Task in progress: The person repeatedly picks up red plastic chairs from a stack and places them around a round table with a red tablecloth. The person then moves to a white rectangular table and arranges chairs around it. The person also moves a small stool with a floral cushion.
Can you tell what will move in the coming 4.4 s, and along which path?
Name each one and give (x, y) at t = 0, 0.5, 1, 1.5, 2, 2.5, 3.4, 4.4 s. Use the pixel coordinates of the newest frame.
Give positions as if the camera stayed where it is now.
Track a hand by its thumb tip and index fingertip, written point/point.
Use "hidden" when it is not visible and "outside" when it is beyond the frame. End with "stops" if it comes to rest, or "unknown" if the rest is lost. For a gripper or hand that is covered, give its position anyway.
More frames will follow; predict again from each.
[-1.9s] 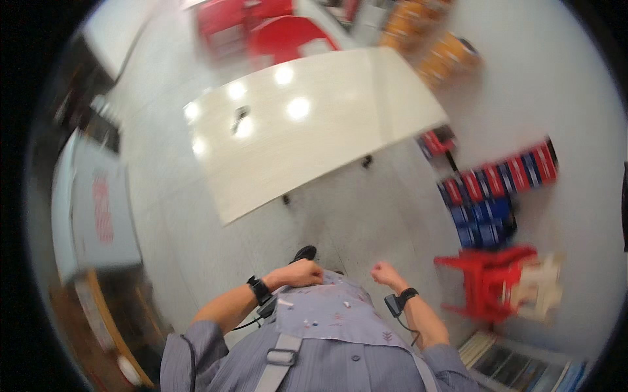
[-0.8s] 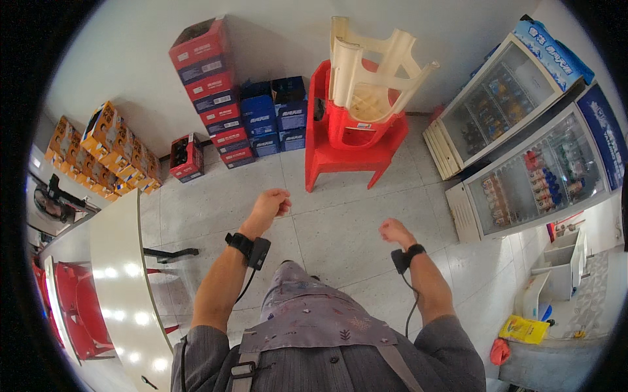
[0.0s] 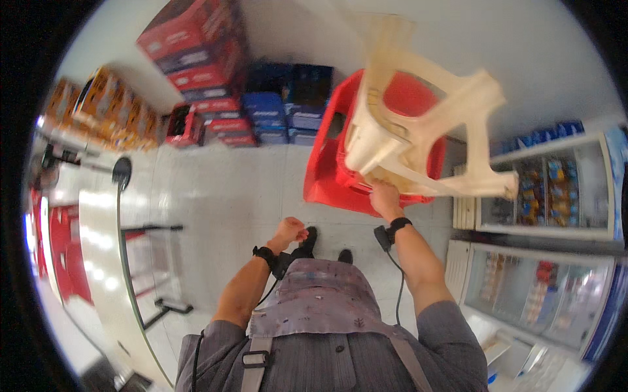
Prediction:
red plastic stool with floral seat: (365, 169) (364, 199) (333, 344) outside outside (258, 375) (221, 176) (197, 137)
cream plastic stool with yellow floral seat: (422, 122) (416, 129) (379, 289) (287, 357) (288, 351) (270, 314) hidden hidden
left hand: (304, 223)/(305, 226) (291, 270)/(294, 271) (310, 293)/(314, 294) (288, 359)/(288, 348) (306, 389)/(301, 380) (244, 367)/(241, 358) (200, 199)/(205, 202) (221, 156)/(226, 160)
right hand: (375, 191)/(376, 186) (364, 185)/(367, 178) (346, 241)/(343, 226) (287, 317)/(282, 309) (284, 310)/(287, 308) (270, 260)/(276, 261) (295, 172)/(288, 175) (296, 162)/(297, 162)

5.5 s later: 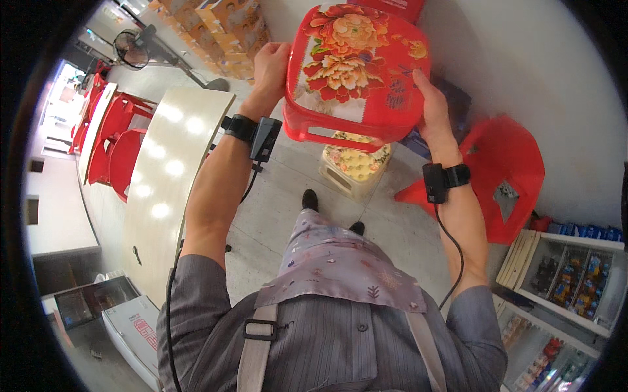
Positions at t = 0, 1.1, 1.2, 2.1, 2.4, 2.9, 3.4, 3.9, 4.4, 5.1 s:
red plastic stool with floral seat: (355, 74) (326, 161) (328, 158) (297, 137) stops
red plastic armchair: (491, 181) (491, 181) (491, 181) (491, 181) (491, 181) (491, 181) (491, 181) (491, 181) (491, 181) (454, 211)
left hand: (289, 44)/(293, 47) (295, 144)/(294, 147) (295, 141)/(293, 144) (278, 195)/(277, 197) (314, 204)/(312, 208) (348, 255)/(348, 258) (387, 329)/(387, 332) (426, 310)/(425, 309) (423, 327)/(419, 327) (497, 325)/(494, 323)
right hand: (420, 73)/(406, 72) (346, 192)/(348, 188) (345, 189)/(348, 184) (427, 236)/(430, 239) (437, 232)/(439, 234) (472, 234)/(471, 233) (485, 198)/(486, 196) (459, 203)/(456, 203) (437, 252)/(438, 252) (439, 139)/(435, 126)

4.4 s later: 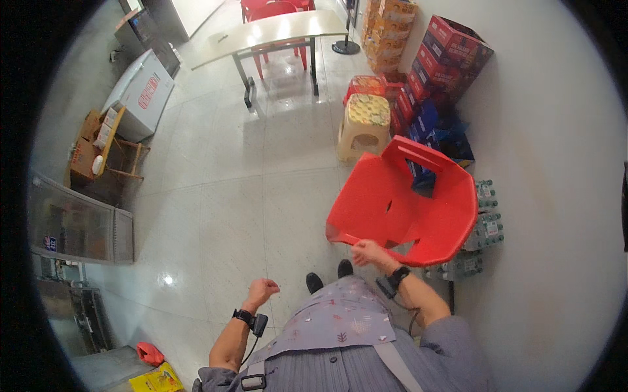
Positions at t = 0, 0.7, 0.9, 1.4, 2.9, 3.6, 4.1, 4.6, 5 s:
red plastic armchair: (404, 204) (398, 234) (404, 244) (418, 245) (429, 181) (290, 200) (298, 198) (304, 143) (306, 129)
left hand: (278, 291)/(275, 289) (326, 314)/(326, 306) (409, 354)/(418, 332) (494, 350)/(495, 321) (374, 289)/(383, 274) (238, 217)/(237, 207) (259, 230)/(250, 218) (284, 187)/(283, 182) (288, 181)/(293, 183)
right hand: (354, 246)/(354, 252) (440, 187)/(447, 178) (445, 191)/(451, 183) (455, 189)/(461, 184) (518, 66)/(520, 63) (375, 146)/(378, 144) (370, 185)/(373, 185) (379, 179)/(388, 173) (370, 180)/(375, 182)

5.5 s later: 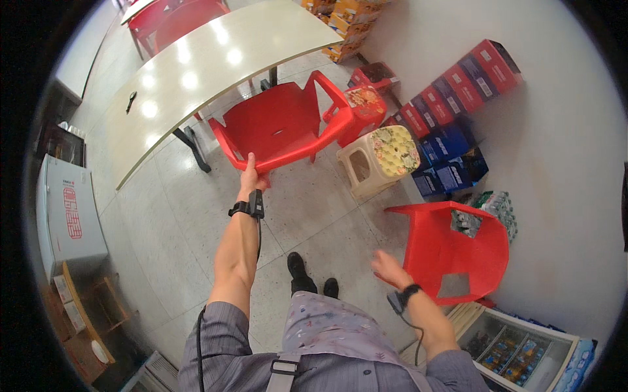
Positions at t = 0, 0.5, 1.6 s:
red plastic armchair: (453, 251) (453, 251) (415, 234)
left hand: (251, 156)/(254, 157) (242, 162)/(253, 165) (308, 281)/(307, 282)
right hand: (372, 263)/(377, 254) (407, 301)/(407, 305) (407, 269)/(409, 265)

